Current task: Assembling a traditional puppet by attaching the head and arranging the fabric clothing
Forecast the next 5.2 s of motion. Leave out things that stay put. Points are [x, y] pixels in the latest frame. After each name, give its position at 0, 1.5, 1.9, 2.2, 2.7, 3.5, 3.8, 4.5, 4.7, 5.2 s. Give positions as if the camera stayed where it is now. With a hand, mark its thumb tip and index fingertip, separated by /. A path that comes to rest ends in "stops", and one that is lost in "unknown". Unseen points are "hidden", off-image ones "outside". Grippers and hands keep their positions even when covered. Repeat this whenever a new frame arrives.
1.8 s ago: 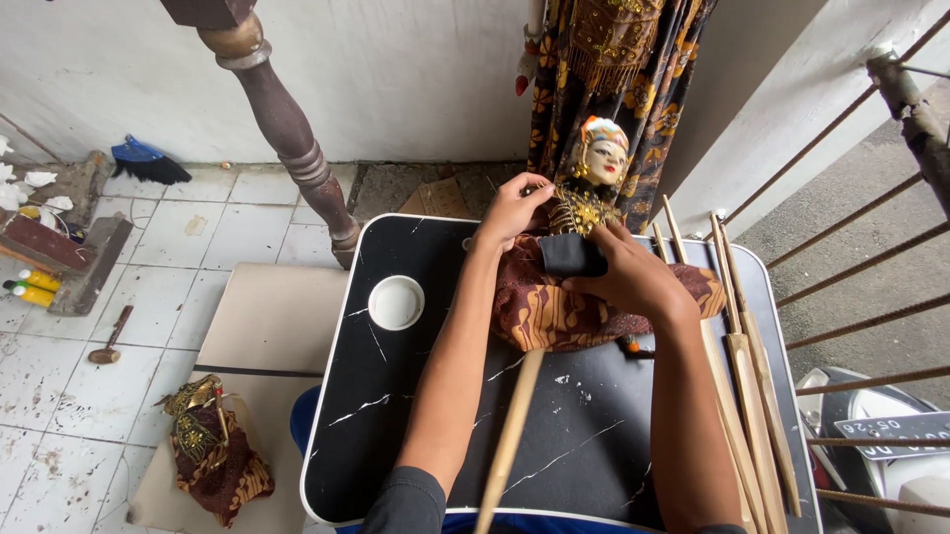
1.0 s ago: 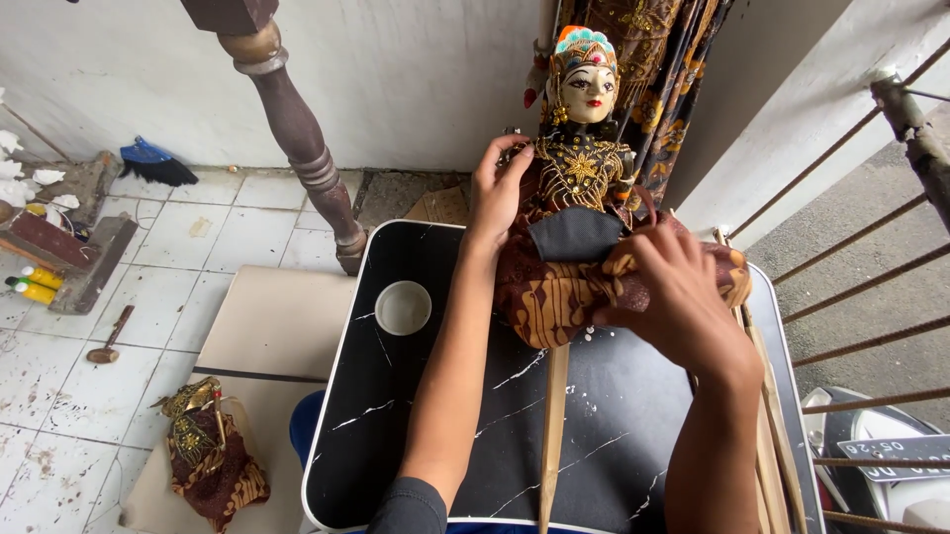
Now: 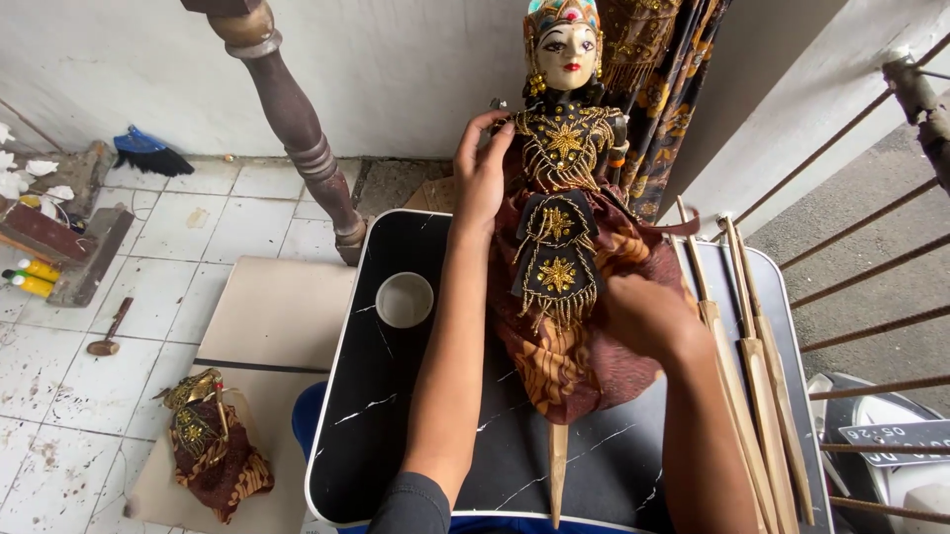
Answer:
wooden rod puppet with painted head and maroon batik skirt: [570, 230] [577, 237] [595, 248] [599, 225] [618, 231] [650, 236] [654, 236] [601, 236] [605, 242] [587, 237]
left hand: [509, 127]/[506, 111] [532, 134]/[529, 119] [571, 139]/[562, 116] [586, 154]/[563, 84] [525, 270]/[548, 235] [533, 256]/[538, 251] [541, 197]/[556, 188] [593, 122]/[581, 123] [587, 126]/[585, 130] [567, 112]/[553, 102]
right hand: [614, 322]/[617, 311] [592, 238]/[604, 204] [607, 224]/[600, 210] [621, 201]/[620, 188] [660, 206]/[658, 192] [688, 201]/[683, 165] [687, 195]/[684, 164] [602, 203]/[619, 211] [599, 207]/[622, 208] [653, 203]/[631, 199]

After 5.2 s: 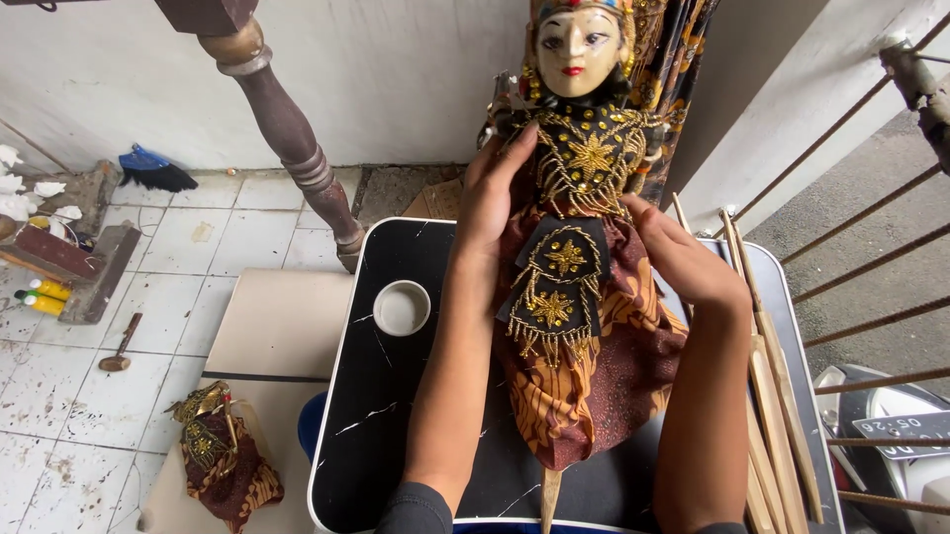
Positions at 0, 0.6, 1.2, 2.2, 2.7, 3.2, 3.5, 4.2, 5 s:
wooden rod puppet with painted head and maroon batik skirt: [574, 245] [525, 235] [514, 229] [606, 209] [719, 194] [722, 191] [727, 201] [724, 187] [545, 217]
left hand: [544, 123]/[534, 111] [468, 121]/[466, 110] [447, 118]/[444, 97] [513, 136]/[533, 127] [563, 227]/[592, 190] [517, 240]/[525, 244] [550, 248]/[567, 236] [517, 188]/[507, 164] [570, 159]/[506, 133]
right hand: [639, 208]/[620, 203] [618, 268]/[613, 257] [668, 217]/[666, 216] [598, 242]/[632, 164] [709, 225]/[759, 163] [716, 217]/[776, 159] [734, 238]/[795, 165] [713, 219]/[769, 158] [529, 243]/[565, 160]

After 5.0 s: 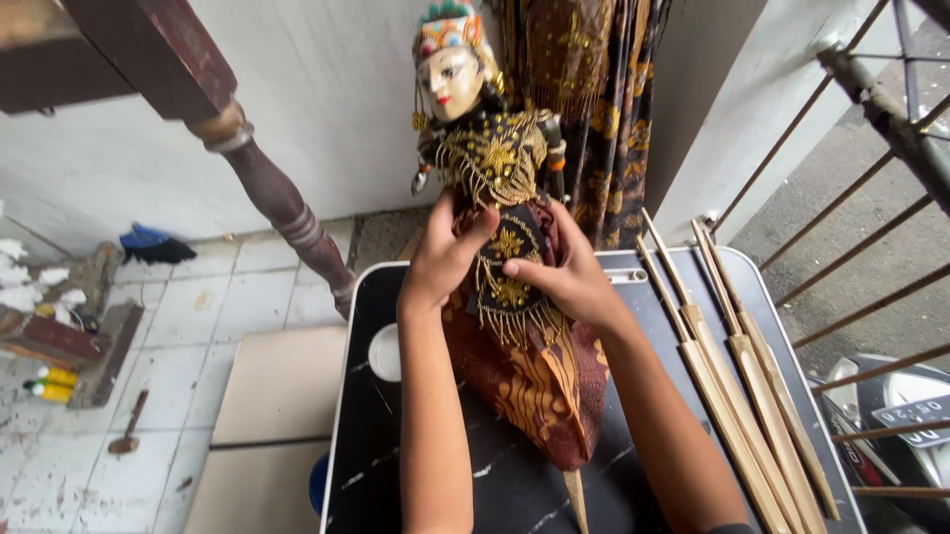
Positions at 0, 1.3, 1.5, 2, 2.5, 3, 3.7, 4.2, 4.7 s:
wooden rod puppet with painted head and maroon batik skirt: [508, 245] outside [53, 457] [183, 431] [241, 429] [271, 419] [249, 418] [277, 424] [277, 424]
left hand: [512, 193]/[465, 173] outside [44, 449]/[27, 438] [158, 431]/[151, 426] [213, 429]/[212, 427] [247, 413]/[244, 411] [224, 410]/[226, 409] [128, 371]/[144, 373] [152, 320]/[184, 341]
right hand: [497, 271]/[521, 191] [7, 475]/[30, 405] [67, 478]/[79, 422] [188, 455]/[219, 413] [239, 443]/[250, 413] [273, 432]/[283, 411] [255, 396]/[259, 394] [140, 345]/[149, 359] [211, 290]/[201, 310]

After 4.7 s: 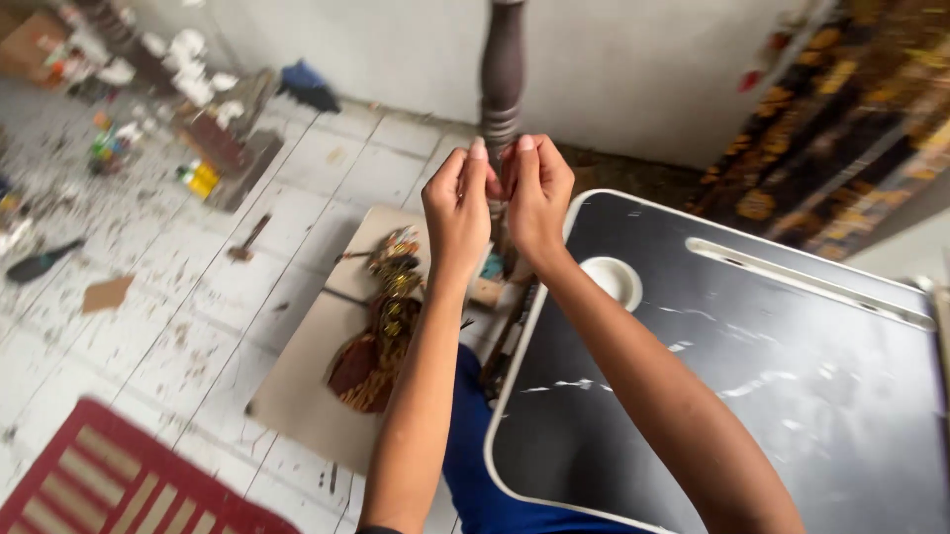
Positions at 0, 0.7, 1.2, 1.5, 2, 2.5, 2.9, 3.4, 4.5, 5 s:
orange and red batik cloth: hidden outside outside outside outside outside outside outside outside [875, 269]
left hand: [479, 148]/[492, 185] outside outside outside unknown
right hand: [530, 140]/[505, 159] outside outside unknown

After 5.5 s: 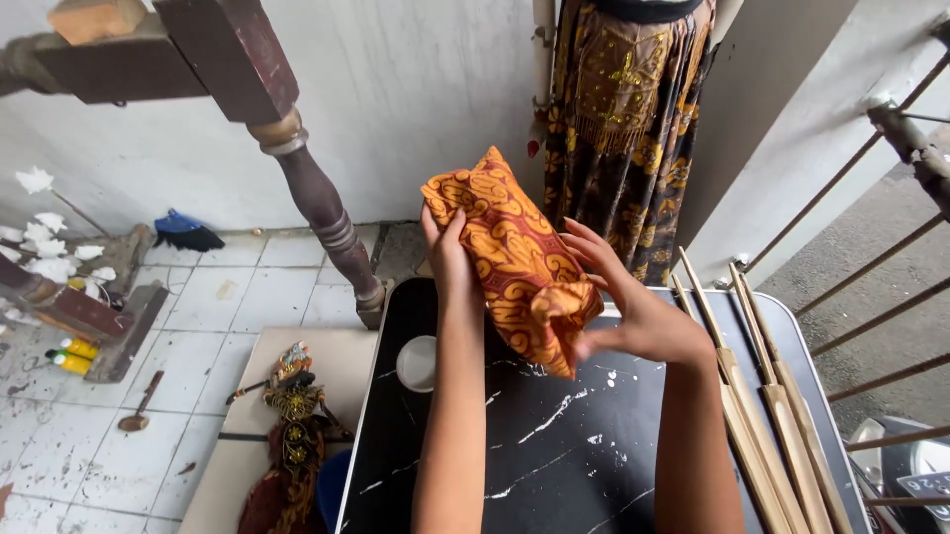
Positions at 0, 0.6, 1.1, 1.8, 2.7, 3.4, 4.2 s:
orange and red batik cloth: [512, 260] [563, 338] [577, 327] [579, 331] [563, 313] [566, 343] [557, 314]
left hand: [460, 209]/[428, 195] [568, 327]/[553, 263] [518, 246]/[525, 229] [557, 284]/[548, 224] [507, 230]/[518, 220] [572, 277]/[570, 281] [504, 237]/[494, 235]
right hand: [573, 367]/[562, 235] [615, 261]/[596, 230] [615, 268]/[606, 252] [616, 252]/[601, 261] [636, 251]/[621, 236] [599, 273]/[614, 224] [628, 253]/[619, 235]

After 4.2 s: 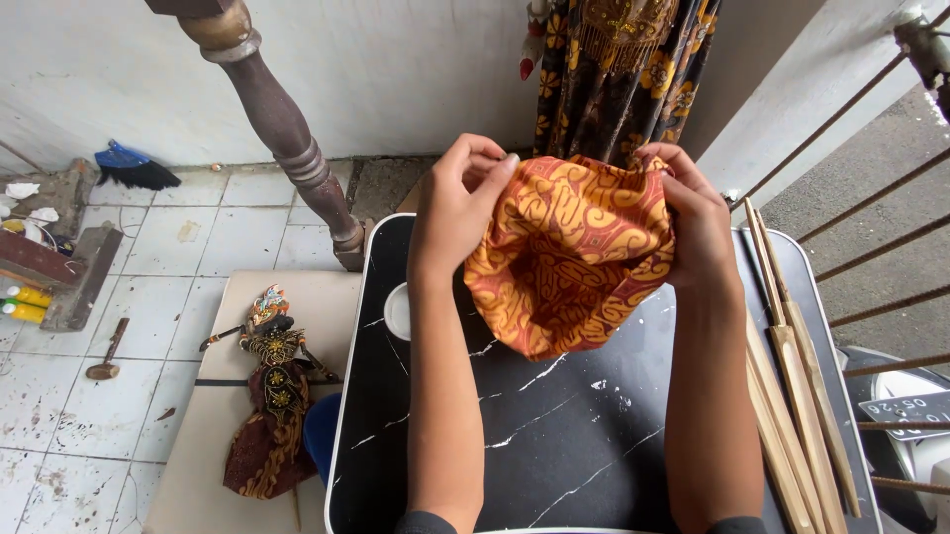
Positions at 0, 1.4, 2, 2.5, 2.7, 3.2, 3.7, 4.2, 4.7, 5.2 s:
orange and red batik cloth: [570, 255] [569, 250] [612, 257] [585, 234] [581, 243] [604, 261] [603, 255] [579, 237] [593, 254] [593, 230]
left hand: [516, 161]/[503, 159] [513, 141]/[532, 144] [627, 287]/[632, 188] [546, 134]/[548, 172] [534, 138]/[543, 155] [567, 169]/[549, 141] [605, 182]/[599, 219] [529, 144]/[545, 156] [596, 205]/[581, 151] [557, 144]/[565, 151]
right hand: [659, 183]/[648, 161] [655, 193]/[653, 148] [699, 162]/[660, 163] [599, 212]/[658, 141] [630, 192]/[627, 177] [699, 164]/[672, 159] [669, 164]/[689, 131] [618, 203]/[611, 187] [649, 177]/[633, 164] [607, 217]/[641, 142]

